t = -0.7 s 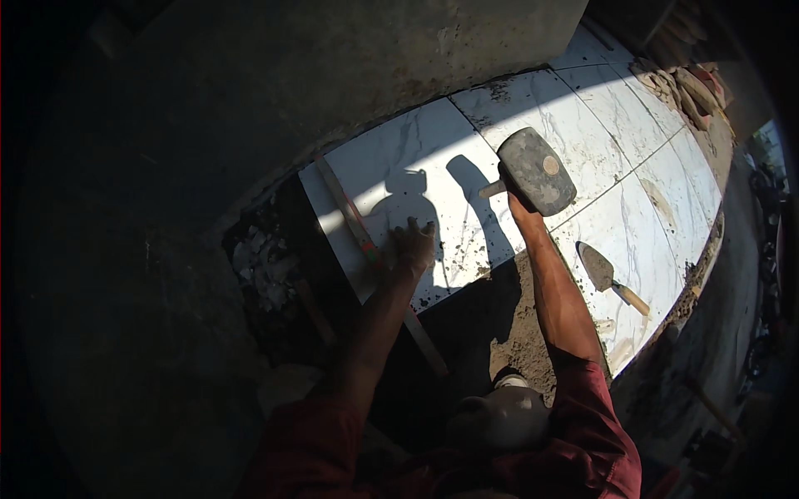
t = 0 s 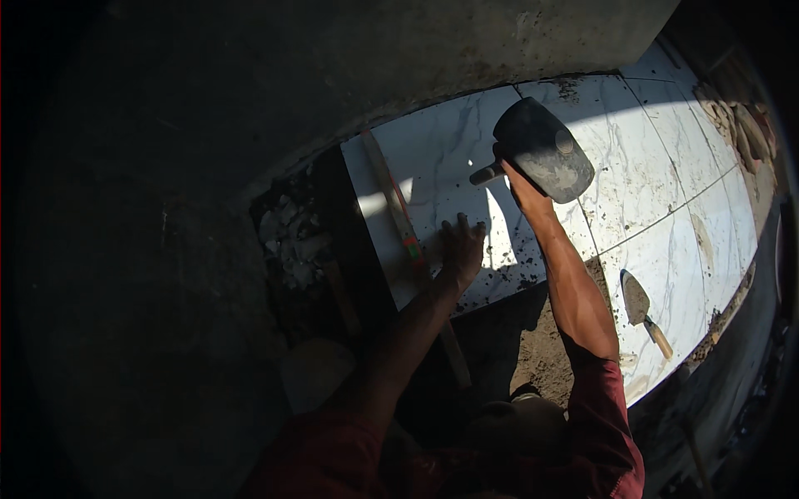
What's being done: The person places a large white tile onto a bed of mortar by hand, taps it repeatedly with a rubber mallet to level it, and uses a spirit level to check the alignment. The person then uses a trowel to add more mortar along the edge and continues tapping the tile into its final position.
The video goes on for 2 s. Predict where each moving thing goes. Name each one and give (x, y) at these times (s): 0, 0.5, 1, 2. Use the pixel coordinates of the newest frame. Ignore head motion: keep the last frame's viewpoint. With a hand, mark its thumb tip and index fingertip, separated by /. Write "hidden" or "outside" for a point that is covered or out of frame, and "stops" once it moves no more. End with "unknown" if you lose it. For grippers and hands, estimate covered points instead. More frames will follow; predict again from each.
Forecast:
black rubber mallet: (542, 151) (425, 138) (549, 122) (419, 123)
left hand: (476, 241)/(478, 226) (433, 227)/(439, 211) (473, 250)/(480, 228) (470, 241)/(477, 226)
right hand: (497, 161)/(498, 147) (392, 163)/(385, 157) (511, 124)/(511, 116) (396, 134)/(394, 124)

